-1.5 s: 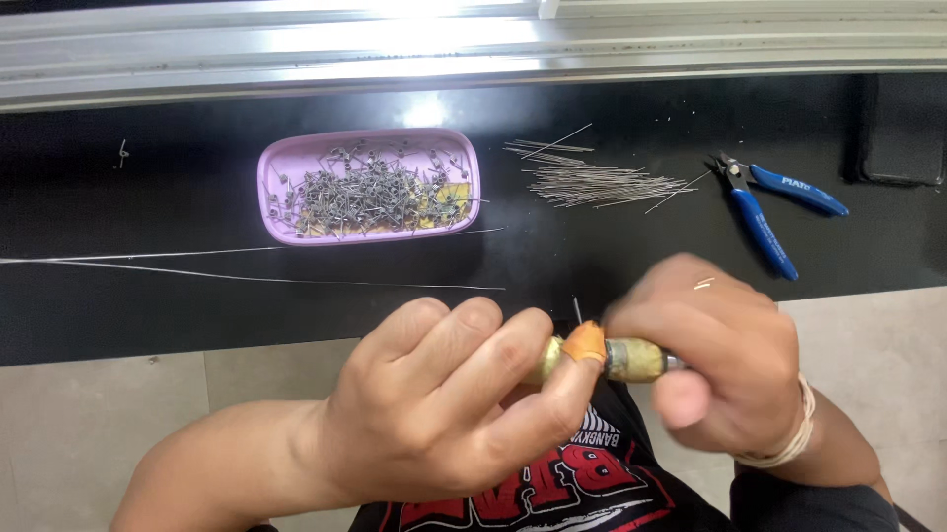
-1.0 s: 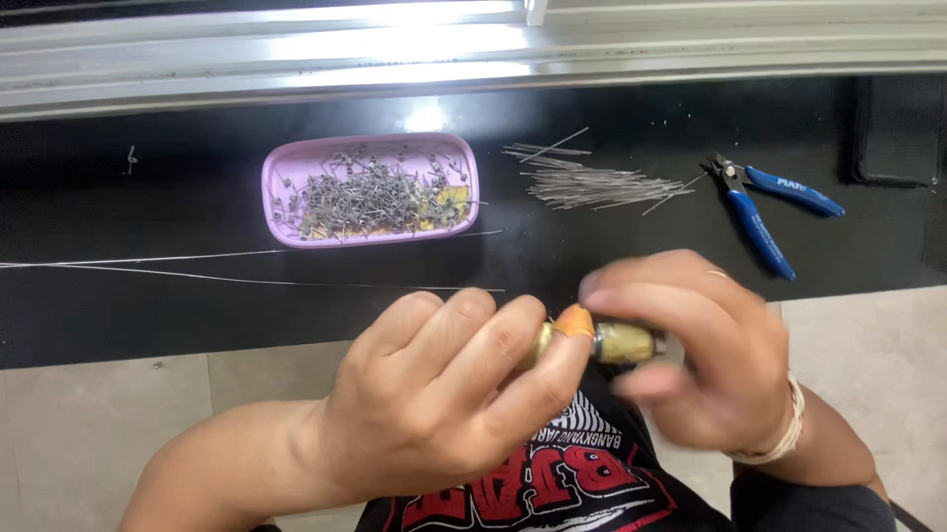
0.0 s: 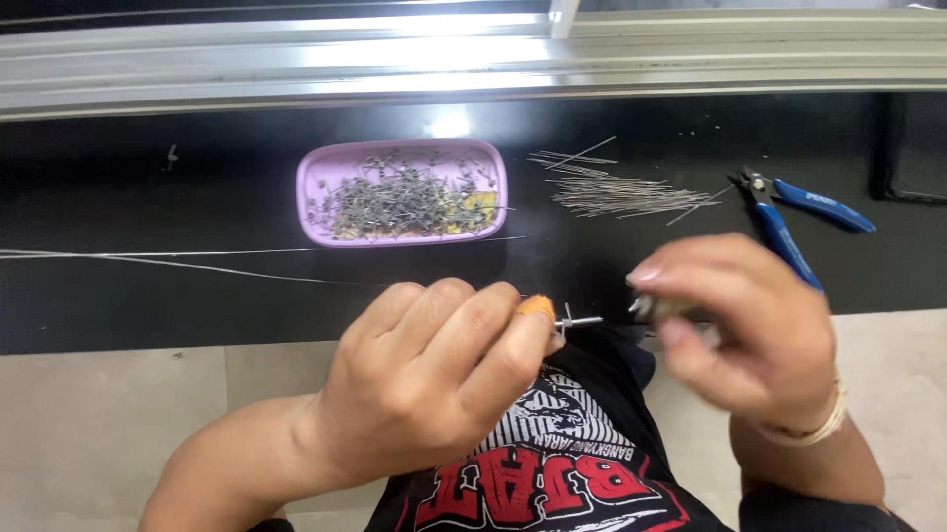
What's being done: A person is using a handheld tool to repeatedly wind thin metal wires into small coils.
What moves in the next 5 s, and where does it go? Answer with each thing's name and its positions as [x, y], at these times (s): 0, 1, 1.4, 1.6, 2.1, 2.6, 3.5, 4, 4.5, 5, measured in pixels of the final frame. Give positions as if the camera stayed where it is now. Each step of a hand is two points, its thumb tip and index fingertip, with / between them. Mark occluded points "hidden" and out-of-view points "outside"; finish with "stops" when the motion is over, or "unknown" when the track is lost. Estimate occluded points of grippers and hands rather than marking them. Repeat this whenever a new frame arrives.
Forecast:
wooden-handled mandrel tool with metal pin: [530, 327] [519, 355] [592, 391] [605, 402] [597, 385] [588, 389] [574, 350] [570, 346] [547, 342] [319, 251]
short wooden-handled winding tool: [669, 309] [769, 259] [746, 297] [734, 317] [704, 368] [659, 373] [654, 352] [650, 350] [649, 327] [678, 214]
short thin metal wire: hidden [629, 264] [656, 346] [664, 352] [630, 333] [617, 345] [615, 346] [613, 343] [583, 328] hidden
left hand: [548, 328]/[537, 314] [558, 389]/[557, 294] [627, 435]/[643, 347] [634, 438]/[660, 368] [616, 404]/[624, 360] [610, 404]/[608, 360] [601, 358]/[608, 338] [596, 347]/[601, 334] [563, 341]/[558, 325] [312, 248]/[381, 208]
right hand: [658, 313]/[651, 271] [687, 217]/[691, 221] [690, 275]/[686, 298] [685, 288]/[674, 308] [684, 362]/[715, 349] [661, 392]/[671, 356] [710, 361]/[631, 335] [697, 378]/[629, 329] [646, 351]/[640, 290] [636, 212]/[636, 187]

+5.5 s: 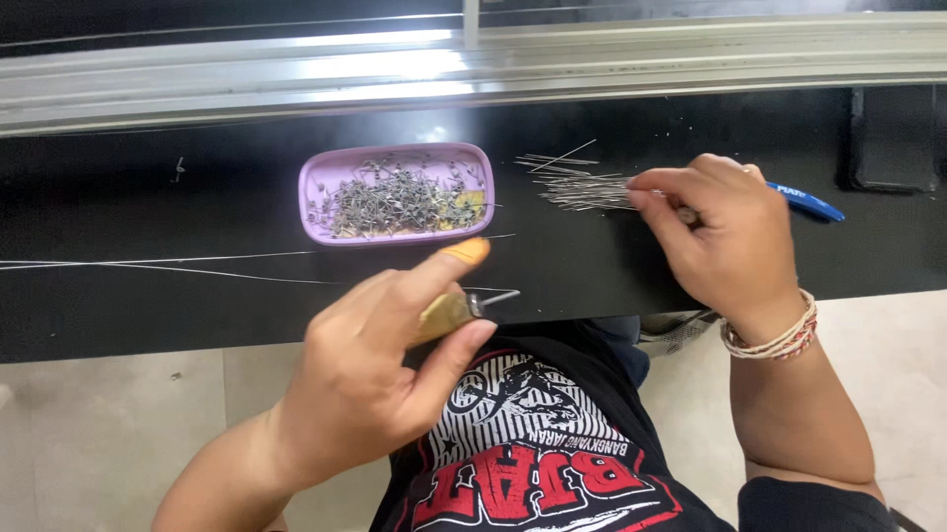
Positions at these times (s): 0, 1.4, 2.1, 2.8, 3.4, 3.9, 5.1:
wooden-handled mandrel tool with metal pin: [447, 312] [579, 383] [568, 364] [546, 344] [544, 320] [546, 324] [417, 279]
short wooden-handled winding tool: [687, 216] [706, 314] [631, 355] [631, 348] [619, 331] [624, 328] [682, 217]
short thin metal wire: hidden [609, 329] [586, 312] [579, 294] [580, 307] [582, 317] hidden
left hand: [481, 320]/[466, 253] [603, 399]/[611, 356] [584, 373]/[582, 328] [586, 334]/[579, 338] [563, 329]/[569, 308] [567, 324]/[565, 308] [441, 278]/[427, 213]
right hand: [638, 189]/[633, 188] [654, 302]/[644, 304] [641, 394]/[648, 344] [652, 395]/[618, 351] [625, 354]/[610, 359] [648, 350]/[610, 320] [639, 192]/[635, 199]

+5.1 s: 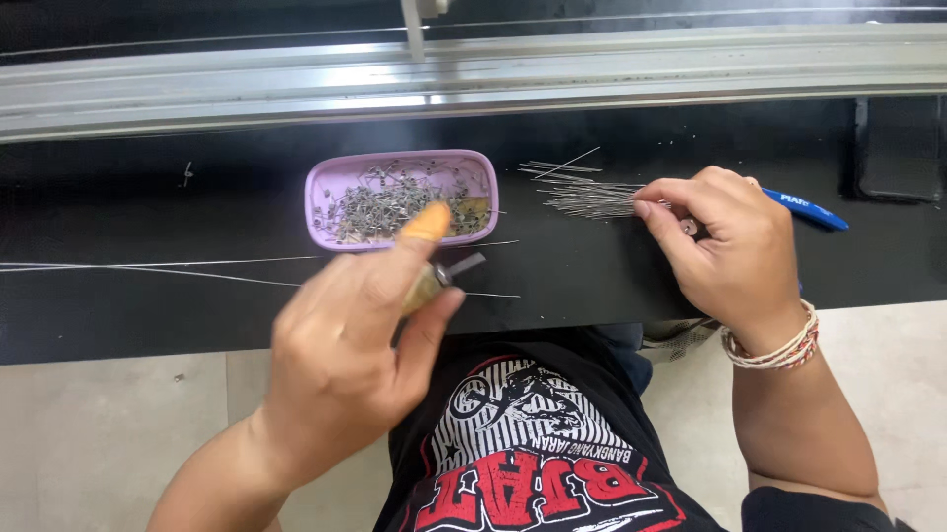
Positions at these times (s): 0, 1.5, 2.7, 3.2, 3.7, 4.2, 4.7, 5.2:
wooden-handled mandrel tool with metal pin: [423, 285] [572, 362] [576, 368] [572, 368] [551, 336] [552, 326] [559, 334] [398, 280]
short wooden-handled winding tool: [685, 225] hidden [675, 367] [637, 364] [623, 335] [631, 332] [640, 333] [675, 219]
short thin metal wire: hidden [645, 314] [598, 317] [602, 386] [581, 360] [588, 322] [593, 331] hidden
left hand: [447, 284]/[434, 221] [608, 394]/[614, 314] [593, 384]/[593, 339] [592, 377]/[590, 330] [566, 330]/[567, 323] [579, 332]/[582, 311] [582, 335]/[578, 320] [424, 275]/[446, 259]
right hand: [642, 199]/[639, 207] [688, 262]/[645, 281] [660, 381]/[665, 347] [649, 398]/[641, 358] [641, 368]/[613, 358] [658, 362]/[613, 332] [669, 368]/[617, 311] [638, 224]/[643, 186]

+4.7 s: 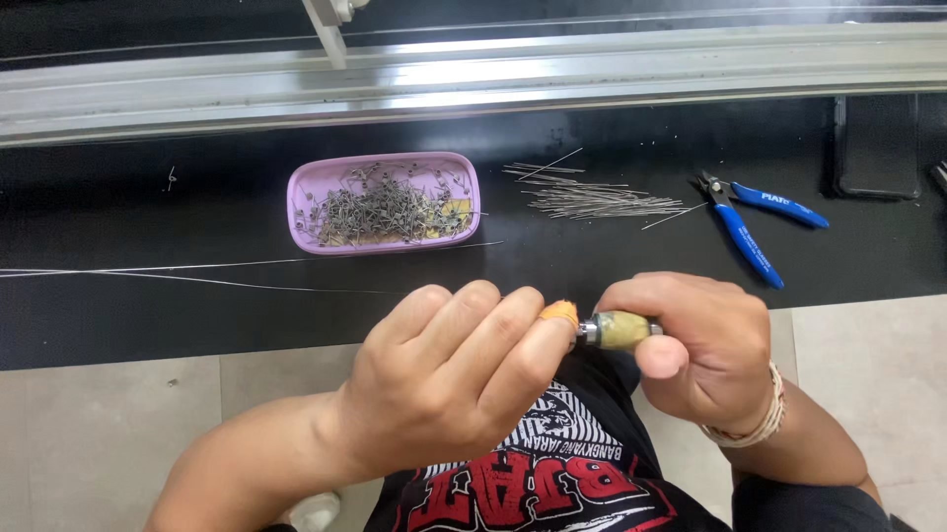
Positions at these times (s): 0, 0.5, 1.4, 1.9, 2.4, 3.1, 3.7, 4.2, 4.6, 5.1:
wooden-handled mandrel tool with metal pin: [539, 331] [381, 280] [528, 362] [565, 392] [551, 363] [521, 346] [524, 327] [525, 332] [477, 308] [316, 263]
short wooden-handled winding tool: [621, 330] [660, 217] hidden hidden [650, 353] [610, 344] [602, 330] [608, 328] [649, 261] [657, 217]
short thin metal wire: hidden hidden [606, 338] [603, 343] [567, 309] [559, 305] [562, 312] [565, 317] [505, 293] hidden
left hand: [561, 331]/[557, 317] [407, 275]/[428, 259] [561, 397]/[567, 307] [590, 404]/[599, 362] [569, 375]/[564, 333] [537, 333]/[559, 329] [536, 330]/[545, 311] [539, 329]/[546, 309] [505, 328]/[479, 296] [309, 256]/[371, 208]
right hand: [648, 363]/[601, 308] [624, 222]/[627, 184] [657, 254]/[629, 277] [627, 295]/[602, 308] [633, 374]/[630, 319] [618, 384]/[607, 341] [617, 363]/[597, 361] [626, 353]/[588, 318] [645, 273]/[640, 241] [624, 206]/[620, 202]

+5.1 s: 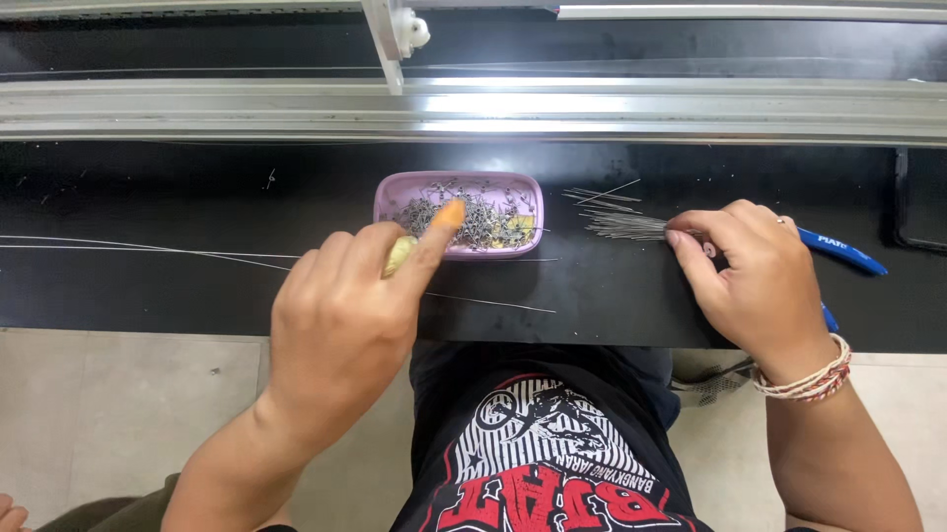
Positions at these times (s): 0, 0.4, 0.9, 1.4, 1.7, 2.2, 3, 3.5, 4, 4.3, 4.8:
wooden-handled mandrel tool with metal pin: [400, 256] [484, 317] [598, 367] [610, 377] [605, 363] [591, 362] [587, 328] [587, 331] [593, 332] [554, 309] [391, 253]
short wooden-handled winding tool: [709, 248] [761, 258] [752, 287] [740, 341] [704, 370] [654, 366] [642, 330] [655, 338] [665, 342] [701, 294] [709, 246]
short thin metal wire: hidden hidden [652, 334] [645, 335] [628, 315] [620, 325] [607, 359] [615, 331] [623, 335] [582, 300] hidden
left hand: [394, 250]/[453, 213] [523, 333]/[518, 265] [628, 405]/[646, 336] [630, 393]/[644, 354] [618, 370]/[623, 337] [612, 378]/[611, 336] [592, 332]/[599, 307] [606, 331]/[612, 311] [612, 330]/[605, 322] [579, 321]/[560, 297] [391, 242]/[448, 205]
right hand: [677, 235]/[673, 231] [702, 219]/[698, 223] [703, 284]/[657, 315] [684, 313]/[668, 321] [689, 374]/[691, 342] [650, 378]/[660, 374] [674, 370]/[645, 353] [682, 371]/[648, 340] [694, 362]/[651, 322] [696, 308]/[691, 273] [671, 229]/[670, 223]

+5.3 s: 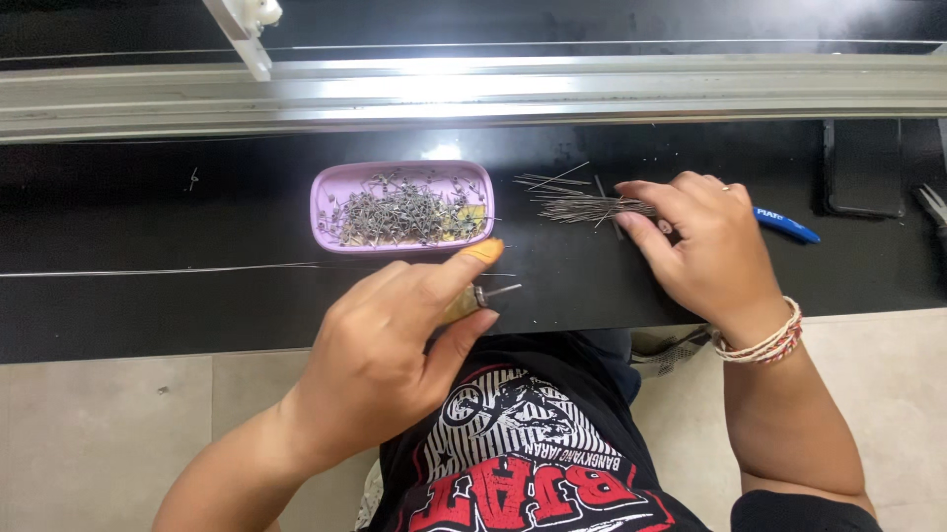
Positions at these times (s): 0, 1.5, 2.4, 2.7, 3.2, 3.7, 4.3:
wooden-handled mandrel tool with metal pin: [460, 303] [502, 316] [565, 380] [567, 380] [561, 362] [562, 369] [551, 333]
short wooden-handled winding tool: [664, 225] [716, 221] [678, 281] [662, 306] [658, 357] [622, 367] [621, 340]
short thin metal wire: hidden [614, 206] [609, 345] [590, 326] [574, 310] [593, 387] [579, 297]
left hand: [486, 312]/[488, 252] [539, 337]/[547, 266] [598, 412]/[612, 351] [590, 397]/[594, 350] [580, 379]/[577, 335] [585, 387]/[581, 331] [570, 335]/[575, 319]
right hand: [624, 214]/[623, 201] [654, 191]/[654, 203] [635, 283]/[614, 313] [638, 326]/[671, 312] [656, 383]/[644, 327] [630, 404]/[622, 357] [654, 352]/[603, 328]

